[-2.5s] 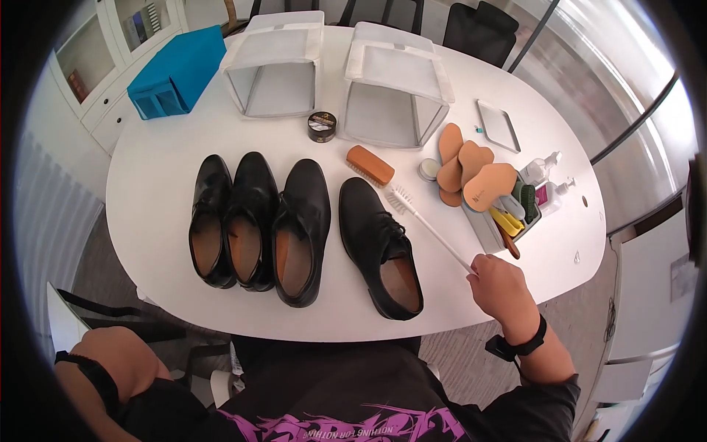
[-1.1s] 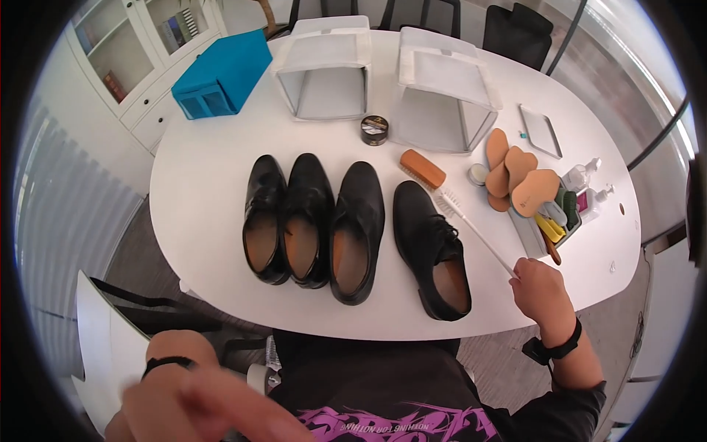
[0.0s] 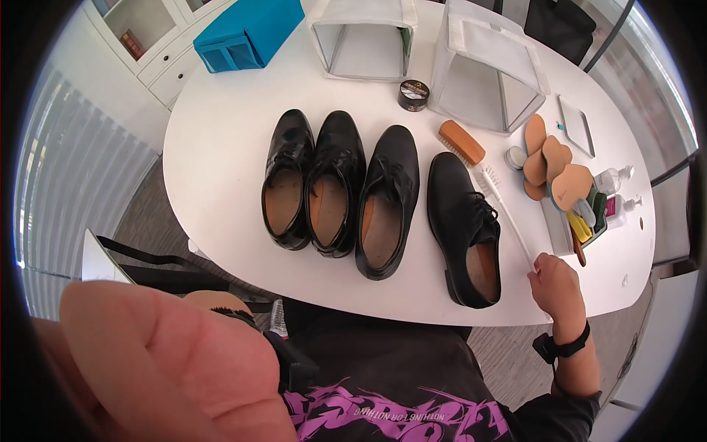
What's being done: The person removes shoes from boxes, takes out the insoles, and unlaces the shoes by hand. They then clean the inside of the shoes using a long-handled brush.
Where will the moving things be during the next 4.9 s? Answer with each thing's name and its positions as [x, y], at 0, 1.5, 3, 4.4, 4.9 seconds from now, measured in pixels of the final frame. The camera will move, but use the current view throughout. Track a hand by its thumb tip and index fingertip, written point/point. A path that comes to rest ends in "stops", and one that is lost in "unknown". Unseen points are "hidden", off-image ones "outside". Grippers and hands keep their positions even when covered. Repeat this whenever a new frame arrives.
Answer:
left hand: outside [408, 224]/[423, 217] [409, 233]/[426, 235] [426, 299]/[422, 300] [404, 331]/[383, 334]
right hand: [534, 277]/[540, 272] [532, 279]/[540, 274] [533, 274]/[534, 271] [520, 271]/[523, 259] [513, 273]/[518, 257]

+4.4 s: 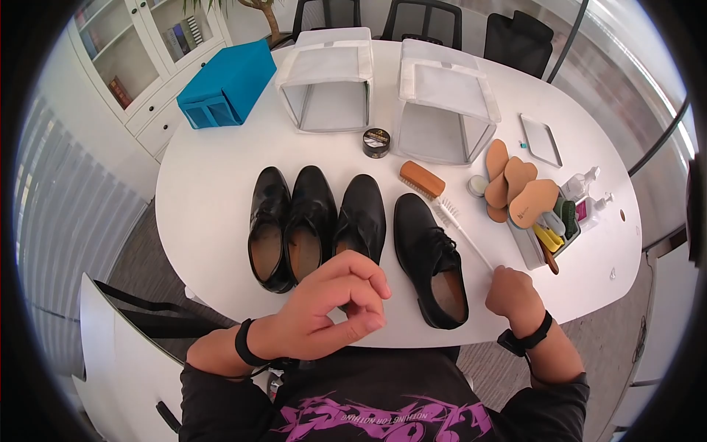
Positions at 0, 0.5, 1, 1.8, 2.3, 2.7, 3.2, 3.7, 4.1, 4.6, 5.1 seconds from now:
white long-handled brush: [475, 248] [472, 247] [471, 247] [470, 248] [472, 249] [473, 249] [473, 250] [484, 254] [483, 216] [335, 322] [315, 314]
glossy black dress shoe: [270, 228] [270, 228] [270, 228] [270, 228] [270, 228] [270, 228] [270, 228] [270, 228] [270, 228] [268, 248] [263, 243]
left hand: [378, 320]/[375, 322] [357, 344]/[345, 349] [313, 364]/[325, 354] [342, 411]/[338, 403] outside/[211, 421] [139, 441]/[134, 423] [124, 428]/[132, 412] outside [258, 241]/[256, 207] [260, 240]/[248, 233] [252, 226]/[244, 212]
right hand: [493, 289]/[495, 278] [487, 292]/[490, 277] [484, 299]/[489, 282] [482, 305]/[488, 287] [481, 300]/[491, 278] [488, 292]/[491, 286] [501, 292]/[505, 290] [502, 291]/[510, 288] [531, 286]/[530, 266] [386, 373]/[363, 344] [355, 357]/[316, 314]

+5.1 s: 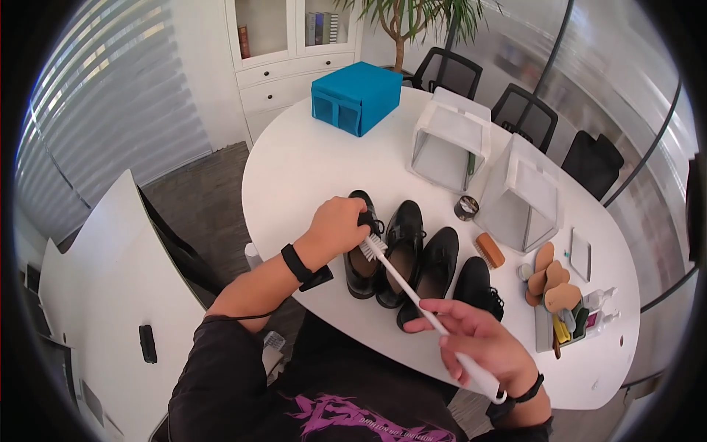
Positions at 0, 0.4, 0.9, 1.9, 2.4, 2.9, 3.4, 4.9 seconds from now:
white long-handled brush: [423, 307] [427, 303] [406, 259] [404, 255] [396, 253] [396, 247] [396, 244] [536, 308]
glossy black dress shoe: [361, 243] [361, 232] [361, 231] stops
right hand: [442, 346]/[419, 309] [473, 382]/[467, 344] [429, 295]/[431, 285] [449, 284]/[447, 277] [415, 280]/[422, 281] [411, 277]/[423, 276] [404, 267]/[414, 268] [576, 366]/[577, 362]

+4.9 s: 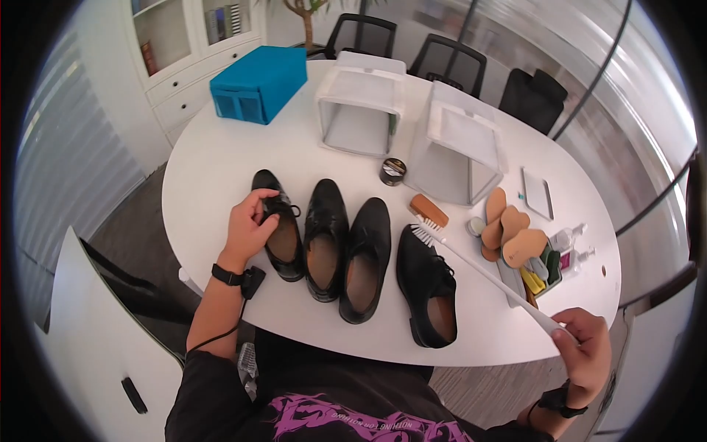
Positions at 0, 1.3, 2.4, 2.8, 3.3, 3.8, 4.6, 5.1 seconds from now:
white long-handled brush: [489, 277] [457, 297] stops
glossy black dress shoe: [278, 224] [284, 205] [280, 235] [290, 235] [310, 241] [315, 243] [265, 229] [260, 231]
glossy black dress shoe: [325, 239] [325, 239] [325, 248] [338, 270] [352, 279] [356, 269] [302, 242] [302, 242]
matte black lace-up shoe: [366, 259] [366, 259] [368, 276] [309, 178] [351, 190] [449, 234] [394, 275] [394, 275]
matte black lace-up shoe: [426, 284] [430, 277] [424, 305] [377, 222] [418, 222] [490, 257] [443, 258] [472, 279]
left hand: [276, 217]/[275, 196] [312, 254]/[311, 217] [307, 267]/[290, 269] [325, 279]/[312, 277] [332, 286]/[317, 283] [336, 288]/[316, 284] [278, 255]/[262, 258] [280, 254]/[266, 256]
right hand: [555, 334]/[556, 328] [408, 323]/[413, 315] [411, 288]/[431, 285] [353, 184]/[376, 183] [402, 200]/[420, 197] [479, 254]/[492, 253] [425, 300]/[434, 296] [486, 277]/[502, 267]

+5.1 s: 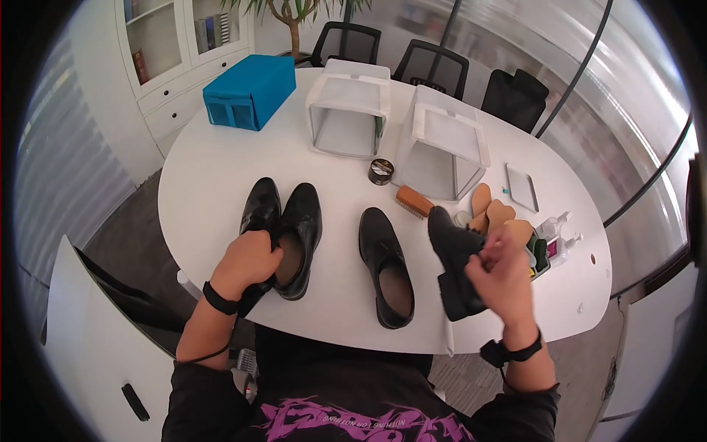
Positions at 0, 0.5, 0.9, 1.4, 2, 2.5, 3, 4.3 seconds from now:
glossy black dress shoe: [257, 229] [257, 229] [258, 228] [259, 227] [259, 225] [259, 225] [259, 224] [330, 195]
glossy black dress shoe: [297, 240] [296, 241] [297, 240] [297, 238] [298, 239] [297, 239] [298, 237] [346, 231]
matte black lace-up shoe: [386, 266] [386, 266] [386, 266] [405, 249] [463, 200] [449, 176] [438, 167] [438, 163]
matte black lace-up shoe: [461, 262] [354, 275] [344, 280] [369, 280] [433, 199] [423, 172] [415, 161] [415, 156]
left hand: [278, 250]/[263, 253] [276, 250]/[263, 252] [278, 250]/[264, 252] [277, 250]/[263, 252] [277, 250]/[262, 251] [278, 250]/[263, 252] [278, 250]/[264, 252] [322, 227]/[312, 220]
right hand: [473, 259]/[488, 248] [351, 307]/[353, 300] [360, 299]/[383, 284] [403, 295]/[419, 297] [457, 207]/[468, 220] [441, 166]/[447, 180] [435, 151]/[441, 162] [406, 256]/[410, 244]

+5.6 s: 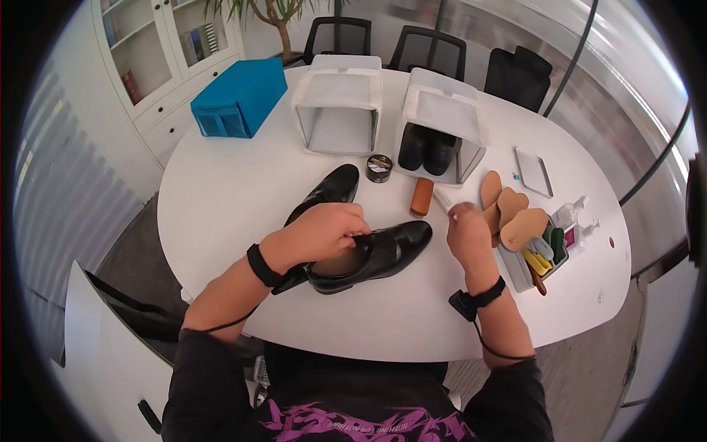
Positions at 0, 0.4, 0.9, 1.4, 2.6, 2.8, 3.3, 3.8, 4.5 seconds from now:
white long-handled brush: [447, 207] [483, 242] stops
glossy black dress shoe: [373, 256] [377, 256] [397, 268] [399, 266] [406, 255] [409, 252] stops
left hand: [352, 245]/[365, 234] [366, 251]/[360, 239] [377, 247]/[387, 234] [399, 255]/[402, 228] [414, 236]/[412, 228] [417, 232]/[419, 223] [414, 228]/[421, 218] [408, 232]/[420, 221] [415, 234]/[423, 218]
right hand: [455, 221]/[453, 219] [402, 237]/[401, 234] [418, 253]/[415, 249] [417, 243]/[409, 216] [434, 229]/[431, 224] [433, 236]/[433, 229] [443, 224]/[443, 221] [471, 211]/[470, 206] [444, 225]/[447, 212]

